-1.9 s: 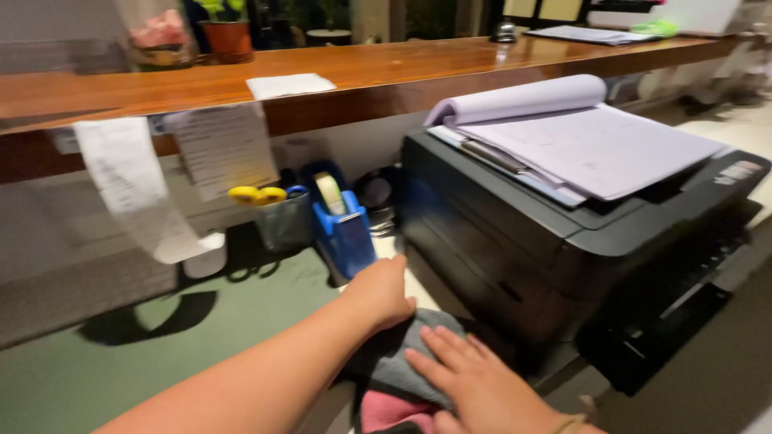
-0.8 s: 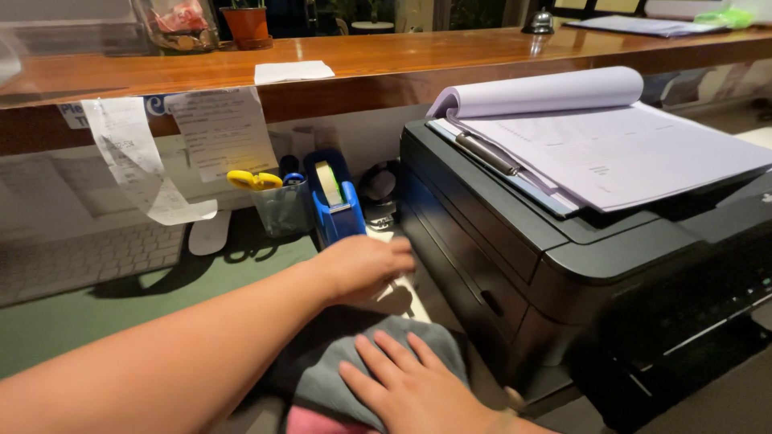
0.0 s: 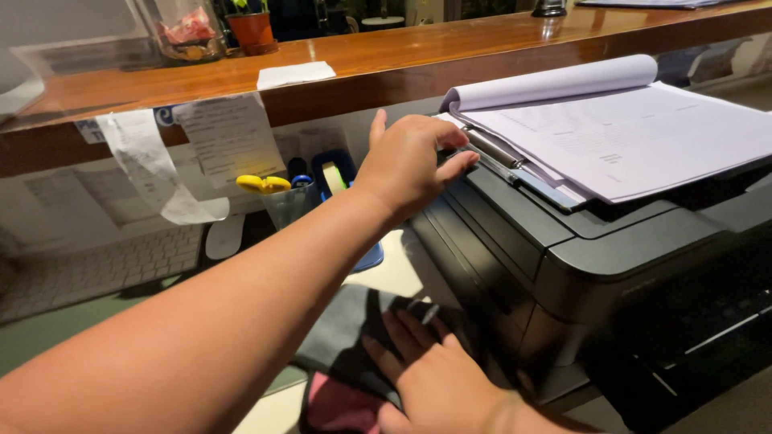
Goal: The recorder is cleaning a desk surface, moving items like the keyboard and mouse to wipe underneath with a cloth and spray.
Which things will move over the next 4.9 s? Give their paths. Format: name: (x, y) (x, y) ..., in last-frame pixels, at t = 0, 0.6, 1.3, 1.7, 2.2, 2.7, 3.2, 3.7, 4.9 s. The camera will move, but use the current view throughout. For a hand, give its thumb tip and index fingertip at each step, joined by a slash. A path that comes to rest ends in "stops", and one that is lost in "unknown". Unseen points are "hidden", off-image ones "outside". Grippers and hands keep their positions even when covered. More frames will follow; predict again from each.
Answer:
gray and pink cloth: (362, 350) (357, 339) (343, 355) (323, 324) (286, 307) (318, 292) (329, 283) hidden (278, 246)
blue tape dispenser: (340, 193) (348, 212) (322, 206) (222, 301) (89, 342) (127, 325) stops
clear pen holder with scissors: (287, 203) (287, 203) (287, 203) (287, 203) (287, 203) (277, 214) (293, 190) (254, 278) (235, 296)
slim dark pen: (489, 163) (440, 167) stops
left hand: (474, 161)/(464, 148) (353, 220)/(321, 186) (331, 229)/(295, 215) (157, 365)/(135, 317) outside (287, 208)/(205, 210) (289, 190)/(224, 174) (188, 327)/(117, 283) (174, 375)/(122, 308)
right hand: (383, 411)/(369, 336) (371, 387)/(365, 317) (356, 417)/(353, 345) (331, 365)/(330, 304) (284, 332)/(296, 291) (302, 310)/(308, 259) (319, 302)/(324, 254) (286, 247)/(307, 244) (269, 283)/(270, 245)

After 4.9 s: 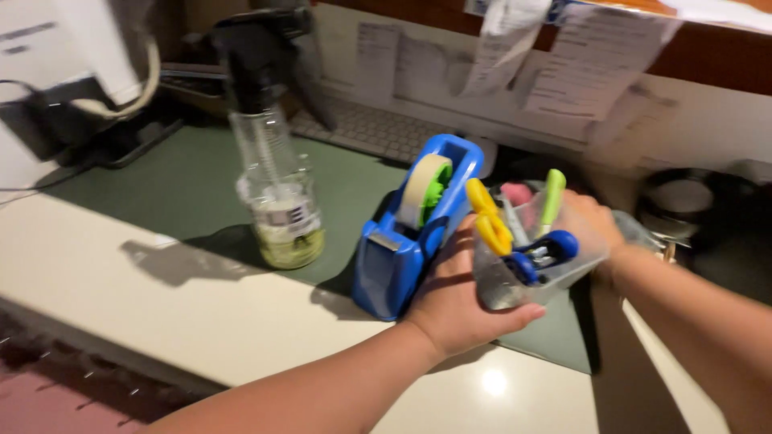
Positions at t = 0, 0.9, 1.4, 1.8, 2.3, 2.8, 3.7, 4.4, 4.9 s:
gray and pink cloth: (567, 217) (627, 302) (619, 276) (683, 407) (697, 395) (681, 359) (584, 358) (665, 355) (674, 411)
blue tape dispenser: (413, 227) (413, 227) (413, 227) (413, 227) (413, 227) (413, 227) (413, 227) (428, 224) (538, 206)
clear pen holder with scissors: (531, 251) (524, 272) (536, 268) (581, 248) (677, 191) (669, 190) stops
left hand: (538, 320)/(502, 223) (537, 313)/(488, 227) (554, 334)/(513, 234) (604, 310)/(556, 235) (664, 221)/(643, 165) (636, 242)/(619, 203) (428, 304)/(374, 223) (441, 295)/(402, 253) (582, 253)/(541, 212)
right hand: (539, 249)/(549, 209) (553, 306)/(579, 255) (556, 279)/(584, 230) outside/(690, 394) outside/(710, 379) (653, 421)/(667, 335) (585, 411)/(568, 323) (665, 396)/(687, 339) outside/(679, 379)

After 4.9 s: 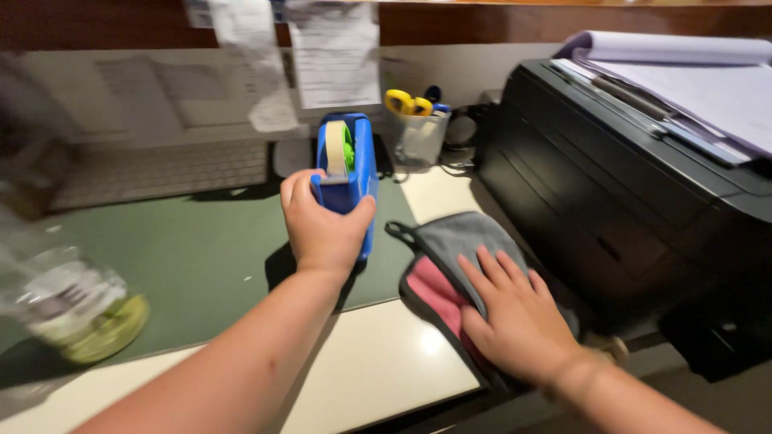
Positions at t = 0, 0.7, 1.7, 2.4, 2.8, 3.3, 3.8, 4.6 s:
gray and pink cloth: (464, 277) (441, 245) (362, 261) (328, 189) (326, 270) (341, 281) (333, 300) (443, 333)
blue tape dispenser: (345, 175) (381, 147) (386, 151) stops
white computer mouse: (292, 154) (292, 154) (326, 162) (222, 269) (219, 273) (212, 264) (216, 265) (397, 233)
left hand: (366, 198)/(324, 178) (407, 157)/(370, 133) (321, 171)/(306, 146) (210, 310)/(185, 260) (205, 313)/(172, 265) (195, 311)/(155, 267) (204, 311)/(172, 269) (401, 253)/(385, 216)
right hand: (469, 313)/(462, 255) (448, 276)/(427, 230) (366, 293)/(353, 237) (307, 181)/(323, 177) (333, 300)/(303, 249) (353, 313)/(324, 262) (335, 347)/(307, 287) (461, 355)/(416, 321)

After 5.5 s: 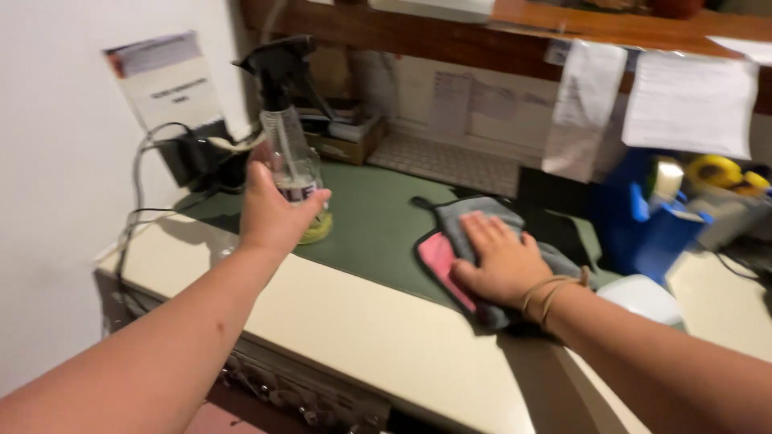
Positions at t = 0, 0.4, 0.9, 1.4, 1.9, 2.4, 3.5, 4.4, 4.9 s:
gray and pink cloth: (476, 256) (476, 266) (495, 247) (494, 241) (501, 241) (529, 208) (451, 179) (453, 178) (477, 199)
clear spray bottle with black trigger: (289, 151) (306, 154) stops
white keyboard: (444, 164) (444, 164) (444, 164) (453, 148) (449, 139) (488, 155) (419, 306) (383, 331) (366, 331)
left hand: (327, 194)/(270, 151) (387, 244)/(361, 214) (451, 138)/(434, 151) (452, 141)/(450, 147) (458, 138)/(466, 131) (470, 157)/(475, 147) (389, 294)/(406, 288) (332, 295)/(349, 282) (318, 292)/(336, 278)
right hand: (456, 273)/(459, 222) (454, 279)/(461, 227) (478, 278)/(484, 227) (479, 264)/(483, 217) (486, 251)/(494, 207) (513, 183)/(509, 192) (443, 186)/(448, 181) (440, 189)/(443, 182) (466, 201)/(474, 191)

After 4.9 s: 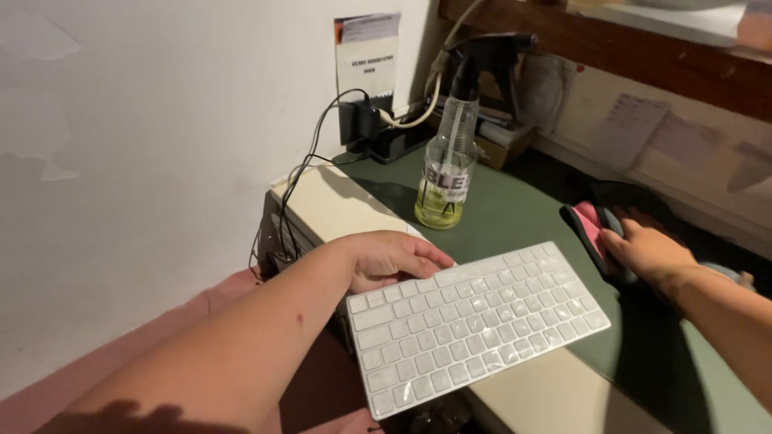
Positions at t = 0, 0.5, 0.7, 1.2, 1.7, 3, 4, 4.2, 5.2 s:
gray and pink cloth: (615, 235) (625, 245) (551, 199) (543, 198) (646, 258) (663, 365) (755, 187) (736, 181) (758, 185)
white keyboard: (474, 325) (460, 326) (449, 326) (445, 333) (467, 335) (612, 195) (566, 225) (573, 225) (573, 217)
left hand: (436, 273)/(451, 267) (422, 272)/(438, 267) (412, 276)/(431, 271) (402, 288)/(421, 279) (425, 282)/(449, 266) (598, 205)/(601, 197) (533, 216)/(536, 206) (536, 213)/(540, 206) (535, 199)/(546, 203)
right hand: (602, 234)/(613, 226) (604, 245)/(613, 211) (542, 211)/(545, 187) (533, 207)/(539, 183) (629, 263)/(653, 242) (629, 407)/(641, 337) (740, 207)/(765, 194) (714, 212)/(748, 196) (710, 196)/(734, 192)

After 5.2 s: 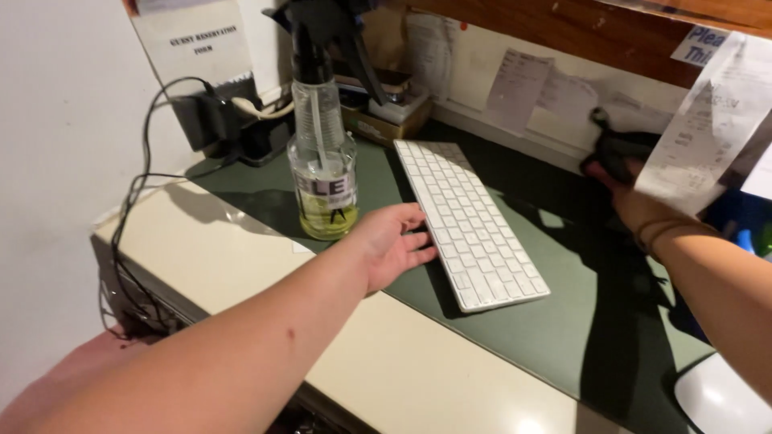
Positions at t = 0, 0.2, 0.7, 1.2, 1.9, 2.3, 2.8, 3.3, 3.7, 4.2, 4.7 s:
gray and pink cloth: (627, 154) (614, 146) (459, 104) (569, 177) (566, 262) (566, 248) (596, 265) (507, 263) (458, 135) (551, 193) (542, 364)
white keyboard: (467, 222) (469, 223) (457, 217) (459, 222) (455, 233) (459, 236) (487, 246) (389, 331) (392, 345) (446, 300) (543, 205)
left hand: (424, 207)/(437, 207) (424, 209)/(436, 209) (415, 207)/(427, 206) (417, 211)/(430, 210) (410, 231)/(422, 218) (421, 228)/(432, 221) (437, 238)/(444, 215) (298, 298)/(335, 266) (306, 341)/(338, 305) (382, 282)/(404, 259) (486, 199)/(501, 182)
right hand: (589, 170)/(607, 161) (559, 156)/(580, 156) (459, 110)/(474, 108) (537, 200)/(553, 196) (545, 278)/(554, 238) (549, 251)/(551, 216) (546, 276)/(545, 229) (408, 309)/(393, 267) (458, 166)/(457, 154) (531, 203)/(549, 196) (533, 415)/(529, 333)

